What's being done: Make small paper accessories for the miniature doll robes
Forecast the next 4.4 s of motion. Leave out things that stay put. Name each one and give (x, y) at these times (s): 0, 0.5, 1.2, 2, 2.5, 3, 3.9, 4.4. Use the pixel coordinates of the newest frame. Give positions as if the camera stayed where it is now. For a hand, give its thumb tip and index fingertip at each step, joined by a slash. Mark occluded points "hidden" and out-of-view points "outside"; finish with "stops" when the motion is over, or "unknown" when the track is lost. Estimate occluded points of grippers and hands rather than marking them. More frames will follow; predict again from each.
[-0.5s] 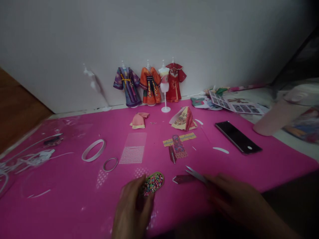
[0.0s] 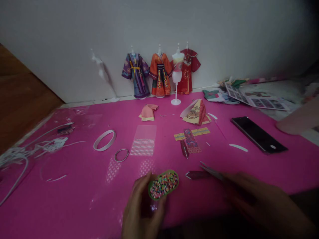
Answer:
red-handled scissors: (224, 179) (226, 182) (193, 189) (192, 189) (193, 189) (222, 184) (196, 186) (188, 186)
green oval tray of colorful beads: (163, 185) (166, 187) (165, 186) (165, 186) (164, 185) (163, 177) stops
left hand: (156, 192)/(151, 174) (159, 194)/(153, 177) (161, 194)/(154, 179) (161, 194)/(155, 179) (160, 192)/(155, 177) (160, 187)/(156, 172) (154, 189)/(156, 180) (156, 178)/(160, 180)
right hand: (232, 192)/(220, 177) (239, 202)/(225, 184) (204, 201)/(194, 190) (212, 196)/(187, 182) (212, 198)/(192, 186) (239, 197)/(217, 185) (211, 197)/(188, 190) (205, 198)/(182, 191)

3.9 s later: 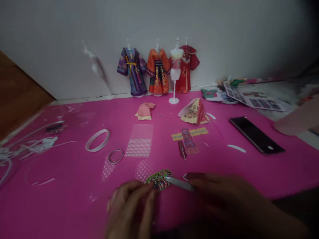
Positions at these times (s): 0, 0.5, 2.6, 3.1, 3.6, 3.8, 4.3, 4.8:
red-handled scissors: (193, 189) (186, 190) (214, 185) (213, 186) (213, 185) (212, 185) (212, 186) (215, 181)
left hand: (149, 193)/(152, 184) (152, 181)/(156, 183) (187, 195)/(190, 181) stops
right hand: (209, 201)/(185, 194) (203, 202)/(179, 195) (230, 192)/(212, 186) (229, 191)/(215, 191) (229, 192)/(215, 190) (227, 193)/(213, 189) (225, 193)/(209, 187) (231, 191)/(215, 184)

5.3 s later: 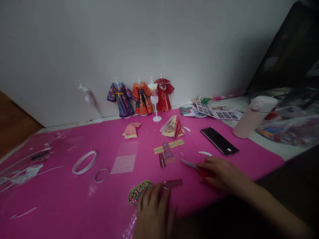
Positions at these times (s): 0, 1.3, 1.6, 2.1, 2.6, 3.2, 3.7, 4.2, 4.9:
red-handled scissors: (199, 170) (194, 165) (195, 166) (202, 166) stops
pointed maroon paper strip with white-trimmed tip: (173, 183) (171, 193) (171, 195) (171, 190) (163, 163) (149, 158) (149, 158) (147, 157) (146, 158)
left hand: (167, 205)/(169, 190) (168, 201)/(170, 200) (167, 202)/(170, 200) (165, 205)/(172, 202) (141, 200)/(148, 195) (146, 153)/(157, 159) (146, 154)/(155, 162) (145, 154)/(152, 161) (145, 154)/(151, 161)
right hand: (203, 175)/(196, 169) (195, 170)/(191, 162) (193, 171)/(190, 161) (174, 181)/(175, 171) (159, 176)/(157, 169) (147, 146)/(145, 145) (146, 149)/(147, 143) (149, 142)/(149, 142) (145, 149)/(156, 159)

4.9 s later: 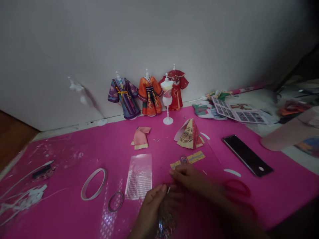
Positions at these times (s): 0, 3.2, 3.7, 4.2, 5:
pointed maroon paper strip with white-trimmed tip: (170, 187) (173, 183) (173, 183) (172, 181) (170, 180)
left hand: (170, 186)/(175, 190) (176, 195)/(175, 203) (175, 194)/(174, 204) (175, 192)/(175, 199) (168, 193)/(173, 193)

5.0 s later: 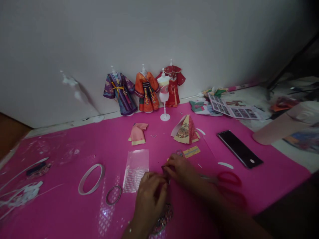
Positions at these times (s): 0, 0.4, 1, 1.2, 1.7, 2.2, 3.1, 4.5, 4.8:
pointed maroon paper strip with white-trimmed tip: (166, 173) (167, 174) (169, 175) (170, 176) (174, 179) (176, 183) stops
pointed maroon patterned paper strip: hidden hidden (179, 175) (179, 175) (176, 167) (176, 167) (174, 167) (170, 185) (164, 177)
left hand: (164, 185)/(169, 185) (164, 190)/(171, 184) (168, 191)/(177, 186) (170, 192)/(179, 187) (176, 198)/(186, 193) (174, 193)/(183, 189) (170, 186)/(175, 186) (173, 190)/(170, 199) (162, 176)/(162, 183)
right hand: (163, 168)/(164, 165) (169, 170)/(169, 172) (182, 161)/(179, 164) (187, 175)/(181, 177) (186, 168)/(175, 164) (183, 168)/(178, 167) (175, 169)/(176, 165) (178, 196)/(178, 203) (185, 217)/(183, 228)

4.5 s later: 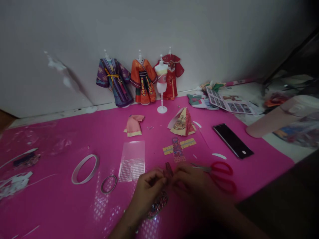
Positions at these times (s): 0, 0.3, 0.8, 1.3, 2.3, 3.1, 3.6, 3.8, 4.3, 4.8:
pointed maroon patterned paper strip: (164, 174) (159, 167) (163, 163) (161, 154) stops
left hand: (168, 178)/(164, 186) (157, 166)/(157, 172) (154, 162)/(156, 162) (161, 173)/(167, 168) (170, 182)/(175, 183) (170, 188)/(174, 192) (171, 188)/(174, 193) stops
right hand: (173, 184)/(173, 190) (179, 202)/(177, 212) (189, 185)/(187, 189) (179, 174)/(178, 175) (169, 173)/(170, 173) (168, 173)/(166, 169) (168, 172)/(166, 167) (168, 172)/(166, 167) (167, 171)/(165, 166) (167, 169)/(166, 166)

